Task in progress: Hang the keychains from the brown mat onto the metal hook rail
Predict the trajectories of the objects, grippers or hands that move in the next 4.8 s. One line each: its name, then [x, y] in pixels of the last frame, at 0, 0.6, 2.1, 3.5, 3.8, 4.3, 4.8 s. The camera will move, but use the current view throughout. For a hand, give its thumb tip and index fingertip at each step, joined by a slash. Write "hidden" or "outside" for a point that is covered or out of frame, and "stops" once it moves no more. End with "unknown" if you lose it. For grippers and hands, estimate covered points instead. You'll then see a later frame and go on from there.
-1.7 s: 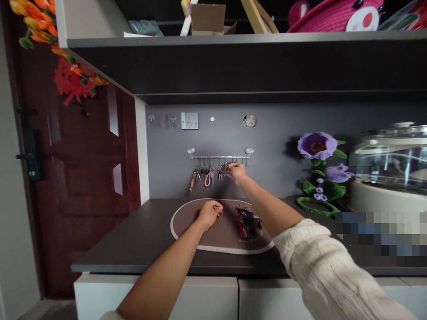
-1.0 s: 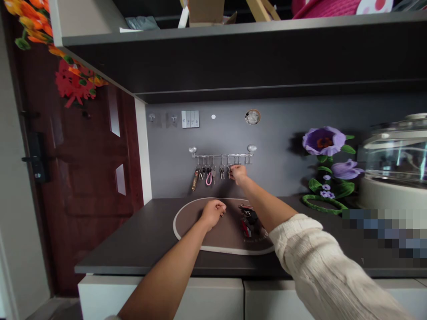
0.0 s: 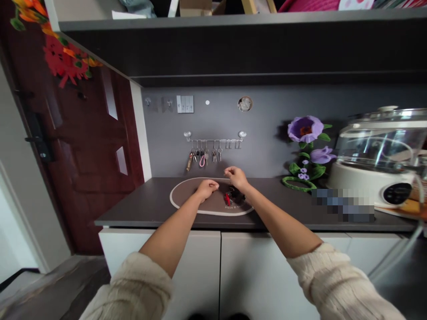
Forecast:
keychain with bright red tag: [228, 200] [226, 197] [217, 181] [223, 174] [222, 167] [227, 155] [226, 153]
left hand: [220, 186]/[220, 187] [224, 196]/[228, 194] [213, 176]/[211, 176] [221, 176]/[217, 175] [218, 175]/[216, 175] stops
right hand: [226, 172]/[224, 171] [233, 185]/[231, 183] [224, 184]/[222, 183] [226, 164]/[225, 167] [226, 156]/[225, 158] [231, 147]/[230, 148] [230, 146]/[229, 147]

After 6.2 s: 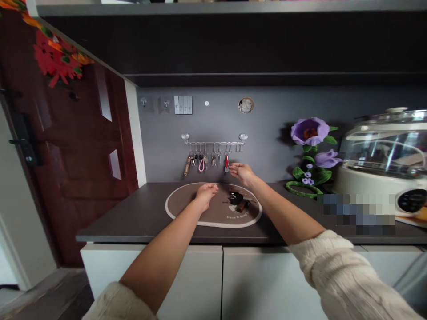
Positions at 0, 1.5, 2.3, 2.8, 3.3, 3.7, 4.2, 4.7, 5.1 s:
keychain with brown leather strap: [238, 203] [236, 203] [235, 200] [235, 200] [236, 199] [237, 198] [237, 186] [234, 167] [233, 167]
left hand: [218, 187]/[217, 187] [229, 191]/[229, 193] [227, 183]/[226, 184] [227, 180]/[226, 180] [228, 180]/[227, 179] [228, 182]/[227, 183] stops
right hand: [232, 167]/[232, 165] [236, 188]/[235, 189] [232, 185]/[231, 186] [231, 185]/[229, 182] [233, 183]/[232, 183] [235, 179]/[236, 180] [239, 165]/[239, 169] [236, 152]/[235, 152] [234, 152]/[233, 153]

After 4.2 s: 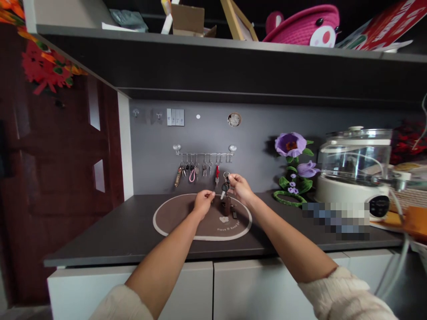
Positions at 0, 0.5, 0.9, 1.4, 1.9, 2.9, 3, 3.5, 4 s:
keychain with brown leather strap: [226, 196] [224, 177] [223, 177] stops
bunch of black and silver keys: [233, 210] [233, 210] [233, 210] [233, 210] [233, 210] [224, 207] stops
left hand: [216, 193]/[216, 195] [215, 193]/[215, 196] [215, 193]/[216, 195] [215, 194]/[216, 195] [216, 195]/[216, 196] [218, 203]/[219, 202] stops
right hand: [228, 175]/[229, 178] [225, 162]/[225, 162] [224, 162]/[223, 163] [225, 166]/[224, 166] [225, 167]/[224, 168] [226, 202]/[225, 203] [225, 205]/[225, 206] stops

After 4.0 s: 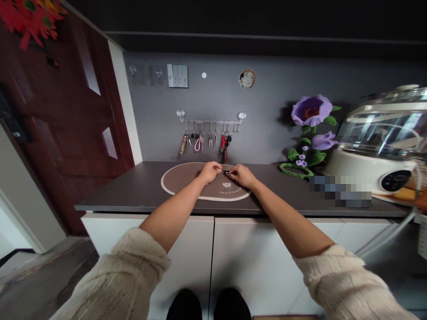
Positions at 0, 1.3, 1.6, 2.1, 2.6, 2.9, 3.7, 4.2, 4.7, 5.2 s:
bunch of black and silver keys: [226, 172] [229, 166] [229, 166] [226, 167] [228, 166] [231, 161] [235, 137] [235, 140] stops
left hand: [221, 170]/[223, 169] [226, 165]/[229, 165] [227, 164]/[228, 166] [224, 160]/[225, 162] [226, 161]/[227, 163] [222, 161]/[224, 163] [219, 163]/[221, 166] stops
right hand: [229, 175]/[228, 176] [232, 164]/[230, 165] [231, 163]/[229, 163] [229, 164]/[228, 164] [231, 160]/[232, 162] [235, 155]/[235, 158] [238, 132]/[238, 131] [237, 135]/[237, 133] [237, 137]/[237, 138] [239, 142]/[237, 141]

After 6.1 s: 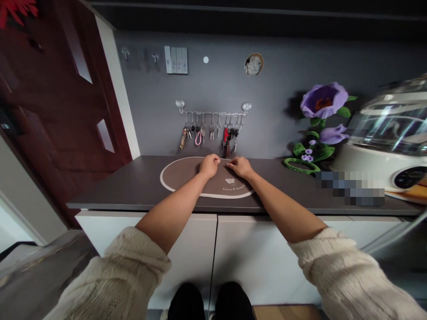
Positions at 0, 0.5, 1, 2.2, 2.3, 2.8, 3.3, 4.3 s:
keychain with dark red clip: [230, 165] [229, 165] [226, 160] [235, 150] [238, 147] [247, 131] [246, 132] [244, 131]
left hand: [219, 161]/[220, 162] [217, 161]/[219, 161] [222, 161]/[223, 161] [225, 157]/[224, 157] [224, 158]/[224, 159] [223, 159]/[223, 161] [222, 158]/[223, 161] [220, 167]/[206, 136]
right hand: [226, 165]/[228, 165] [229, 165]/[229, 165] [227, 159]/[227, 159] [236, 144]/[236, 148] [240, 139]/[240, 143] [250, 126]/[249, 125] [246, 127]/[246, 127] [235, 153]/[245, 134]

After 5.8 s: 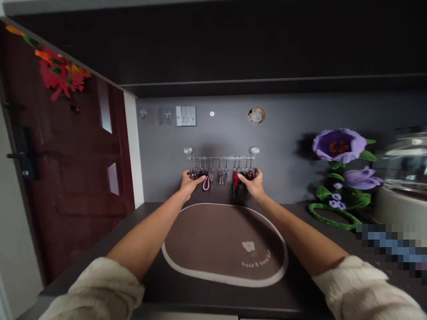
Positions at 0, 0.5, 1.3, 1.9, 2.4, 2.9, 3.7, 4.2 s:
keychain with tan strap: [189, 176] [197, 176] [193, 178] hidden hidden [186, 233] stops
black-headed key with silver keys: [195, 176] [203, 174] [199, 184] [200, 236] [197, 238] stops
keychain with pink loop: [206, 183] [216, 184] [201, 188] [182, 235] [175, 240] stops
key with small round fob: [211, 177] [214, 177] [207, 181] [200, 225] [198, 226] [198, 226] [198, 226] hidden
bunch of silver keys: [221, 177] [221, 177] [221, 177] [221, 177] [223, 175] [224, 163] [210, 230] [210, 230]
silver key on ring: [226, 176] [226, 176] [226, 176] [226, 176] [227, 174] [227, 164] [219, 233] [219, 233]
keychain with bright red tag: [236, 179] [235, 181] [245, 186] [232, 223] stops
keychain with brown leather strap: [242, 185] [238, 183] [247, 201] [246, 230] [246, 234] [246, 237] stops
bunch of black and silver keys: [248, 176] [243, 175] [248, 177] [251, 226] [247, 224] [244, 222] stops
left hand: [205, 176]/[191, 170] [214, 172]/[199, 170] [206, 173]/[198, 169] [198, 216]/[196, 213] [202, 205]/[197, 209] [192, 200]/[189, 207] [203, 202]/[199, 197] [186, 178]/[186, 205]
right hand: [239, 174]/[256, 168] [237, 171]/[254, 169] [238, 178]/[245, 169] [229, 212]/[240, 208] [219, 177]/[224, 177] [224, 165]/[222, 169] [223, 210]/[224, 208] [254, 178]/[253, 203]

